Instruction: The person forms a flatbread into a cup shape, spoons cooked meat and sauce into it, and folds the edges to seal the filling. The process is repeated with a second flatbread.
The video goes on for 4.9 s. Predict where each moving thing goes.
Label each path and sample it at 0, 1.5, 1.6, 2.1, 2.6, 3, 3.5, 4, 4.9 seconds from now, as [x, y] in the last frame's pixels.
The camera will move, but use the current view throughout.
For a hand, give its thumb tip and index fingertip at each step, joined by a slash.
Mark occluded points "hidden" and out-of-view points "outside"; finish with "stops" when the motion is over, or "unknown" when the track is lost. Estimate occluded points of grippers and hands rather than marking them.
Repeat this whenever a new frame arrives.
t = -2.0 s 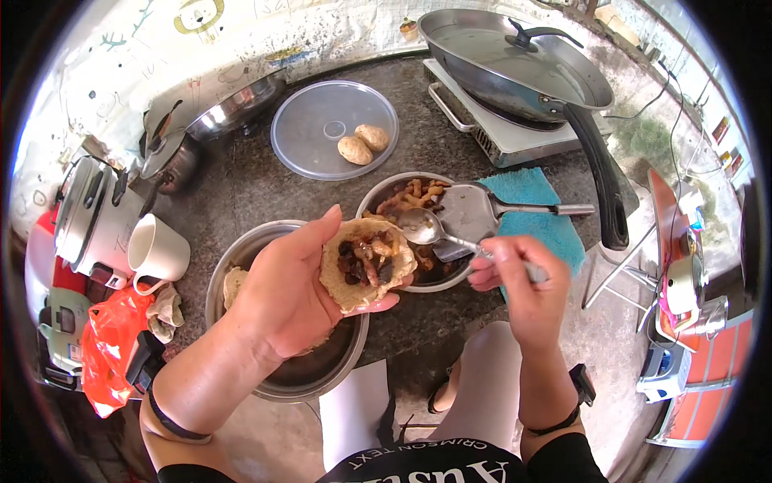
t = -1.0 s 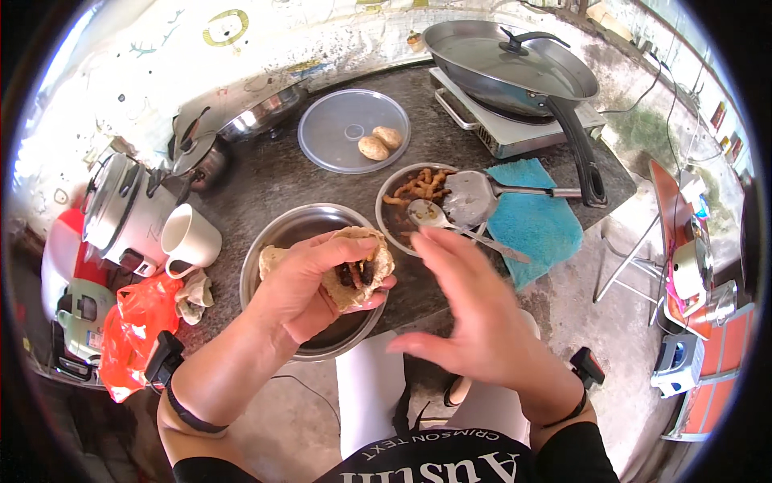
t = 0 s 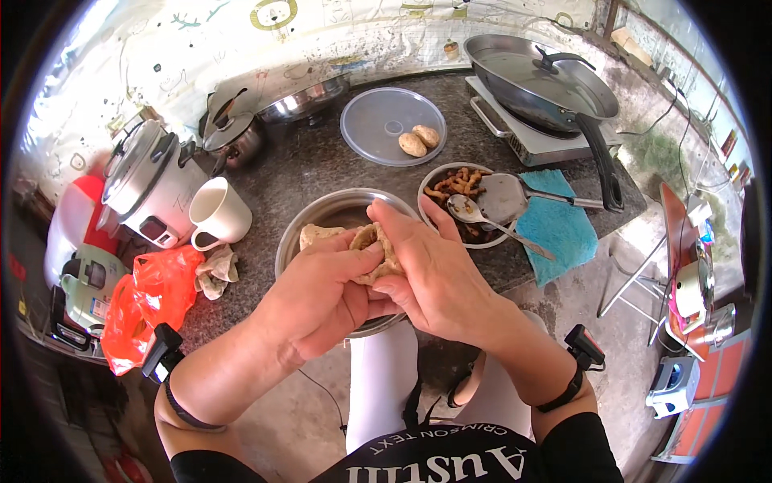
meat-filled dough piece: [376, 255] [382, 252] [381, 256] [367, 251] [376, 251] [355, 251] [358, 247] [372, 243] [366, 251]
left hand: [379, 242]/[404, 236] [372, 250]/[397, 238] [371, 252]/[394, 239] [350, 214]/[398, 230] [312, 184]/[402, 223] [301, 189]/[397, 226] [293, 188]/[396, 227] [302, 189]/[391, 228] [345, 220]/[384, 231]
right hand: [378, 282]/[380, 204] [363, 293]/[386, 193] [363, 291]/[374, 207] [373, 266]/[364, 227] [356, 268]/[360, 218] [354, 269]/[356, 221] [351, 273]/[352, 193] [349, 306]/[368, 167] [352, 287]/[357, 198]

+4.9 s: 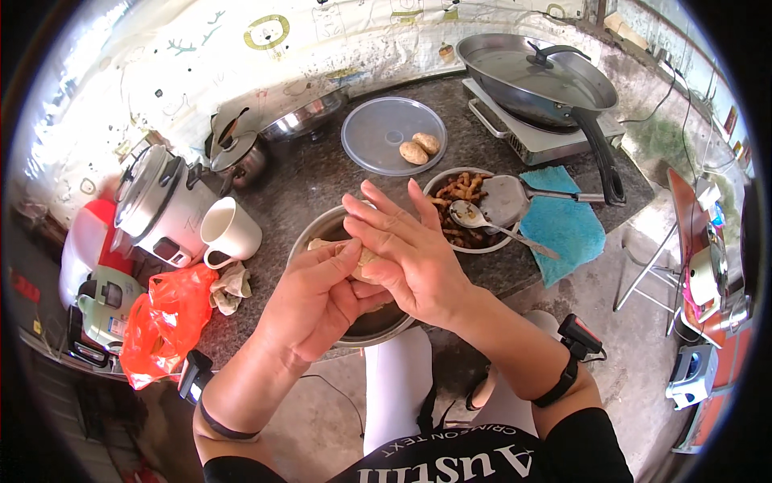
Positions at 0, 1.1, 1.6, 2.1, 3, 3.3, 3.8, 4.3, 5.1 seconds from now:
meat-filled dough piece: [367, 263] [363, 264] [394, 253] [383, 252] [383, 254] [375, 264] [372, 259] [380, 261] [365, 246]
left hand: [344, 235]/[385, 242] [323, 218]/[392, 231] [318, 225]/[391, 237] [353, 246]/[385, 238] [357, 252]/[383, 242] [359, 255]/[384, 244] [354, 249]/[381, 240] [353, 247]/[381, 249] [336, 217]/[383, 214]
right hand: [356, 298]/[355, 213] [361, 286]/[351, 218] [370, 253]/[354, 225] [354, 300]/[356, 178] [347, 270]/[346, 198] [358, 268]/[350, 200] [360, 273]/[355, 192] [360, 286]/[352, 227] [353, 282]/[368, 181]

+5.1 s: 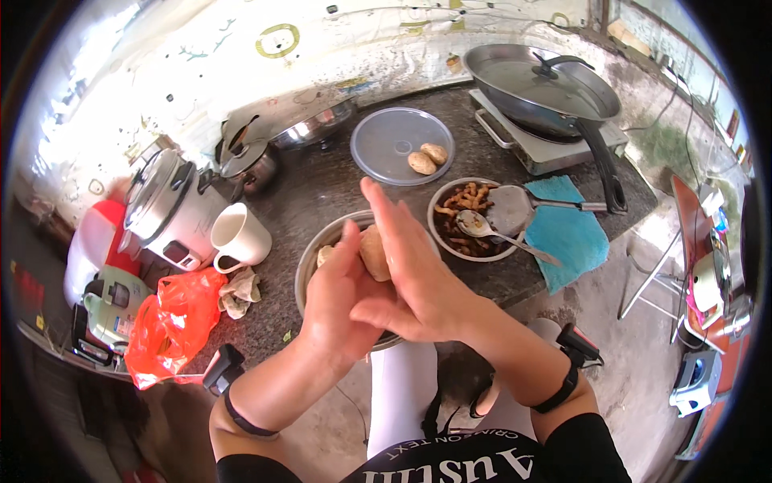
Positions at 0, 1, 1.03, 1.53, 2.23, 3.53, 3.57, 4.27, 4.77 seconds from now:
meat-filled dough piece: [375, 254] [362, 273] [363, 271] [358, 271] [346, 271] [363, 269] [365, 269] [382, 252] [388, 250]
left hand: [347, 225]/[393, 223] [322, 202]/[394, 228] [321, 202]/[392, 228] [315, 198]/[388, 232] [321, 197]/[367, 228] [337, 203]/[388, 250] [336, 201]/[391, 247] [346, 212]/[400, 228] [363, 232]/[396, 228]
right hand: [364, 288]/[379, 191] [381, 296]/[361, 209] [381, 293]/[362, 205] [373, 298]/[356, 237] [366, 309]/[356, 244] [368, 299]/[361, 224] [368, 298]/[361, 224] [376, 287]/[372, 217] [363, 274]/[379, 212]

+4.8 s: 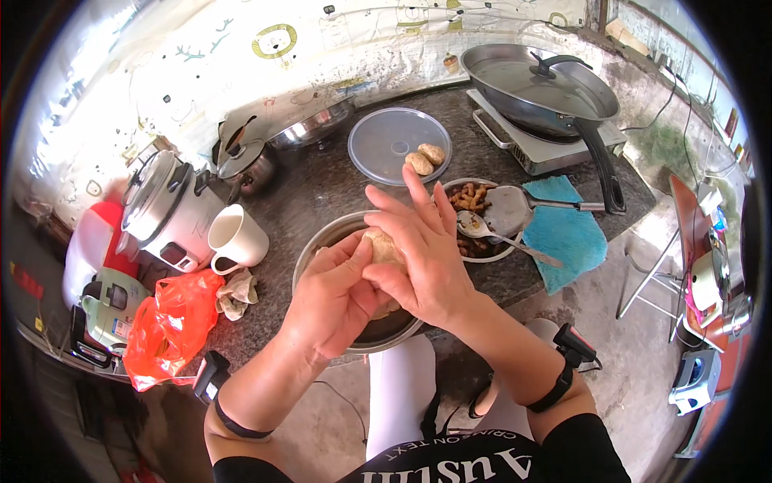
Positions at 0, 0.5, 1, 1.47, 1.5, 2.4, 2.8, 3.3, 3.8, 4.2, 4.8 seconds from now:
meat-filled dough piece: [385, 251] [393, 256] [394, 262] [392, 261] [392, 260] [397, 256] [400, 250] [394, 242] [392, 255] [391, 249] [397, 261]
left hand: [360, 233]/[393, 229] [368, 242]/[396, 228] [368, 247]/[398, 237] [366, 251]/[398, 251] [366, 250]/[400, 250] [383, 247]/[404, 245] [377, 245]/[401, 247] [366, 231]/[394, 232] [380, 250]/[385, 215] [370, 249]/[374, 206] [377, 248]/[392, 221]
right hand: [360, 276]/[376, 213] [368, 277]/[387, 182] [362, 283]/[367, 200] [366, 307]/[368, 202] [367, 300]/[368, 213] [404, 208]/[367, 223] [400, 257]/[381, 199] [371, 309]/[404, 178] [385, 297]/[414, 179] [391, 281]/[394, 211] [410, 283]/[401, 248]

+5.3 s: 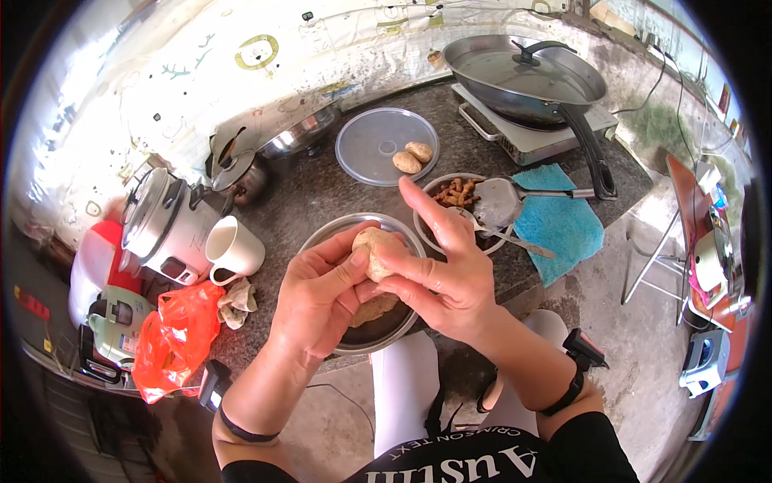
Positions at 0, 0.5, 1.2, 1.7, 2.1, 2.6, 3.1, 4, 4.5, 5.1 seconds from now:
meat-filled dough piece: [378, 254] [387, 258] [390, 272] [397, 280] [395, 308] [401, 304] [390, 262] [393, 258] [396, 261] [452, 224]
left hand: [358, 246]/[377, 222] [369, 259]/[378, 225] [384, 284]/[360, 211] [391, 289]/[345, 202] [387, 291]/[367, 205] [391, 290]/[373, 203] [371, 251]/[362, 197] [371, 245]/[391, 224] [375, 238]/[392, 226] [309, 211]/[329, 204]
right hand: [386, 286]/[377, 249] [388, 288]/[385, 228] [403, 267]/[389, 248] [402, 271]/[390, 251] [408, 305]/[387, 279] [408, 282]/[396, 269] [383, 318]/[389, 211] [380, 286]/[391, 203] [376, 296]/[379, 203] [427, 199]/[419, 203]

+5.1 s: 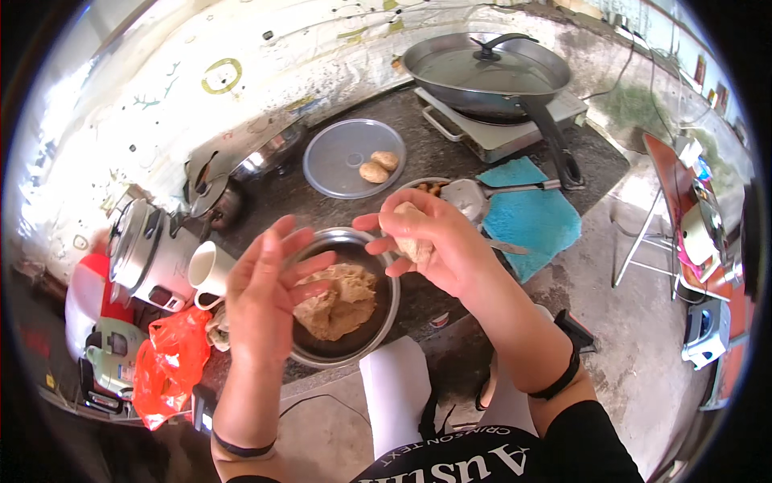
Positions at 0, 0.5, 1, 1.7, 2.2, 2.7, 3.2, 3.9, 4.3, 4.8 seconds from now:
meat-filled dough piece: [413, 233] [403, 214] [382, 188] [342, 240] [354, 244] [330, 253] [355, 254] [339, 247] [350, 254] [360, 245]
left hand: [271, 235]/[294, 224] [272, 271]/[284, 251] [280, 285]/[278, 255] [356, 275]/[304, 209] [364, 285]/[303, 218] [358, 280]/[314, 222] [361, 291]/[300, 205] [353, 283]/[318, 226] [352, 282]/[330, 240] [330, 288]/[316, 261]
right hand: [384, 210]/[379, 215] [400, 143]/[367, 193] [367, 151]/[349, 173] [336, 189]/[314, 215] [328, 182]/[332, 226] [344, 176]/[310, 220] [319, 186]/[331, 239] [329, 203]/[311, 223] [319, 205]/[318, 226] [325, 191]/[332, 228]

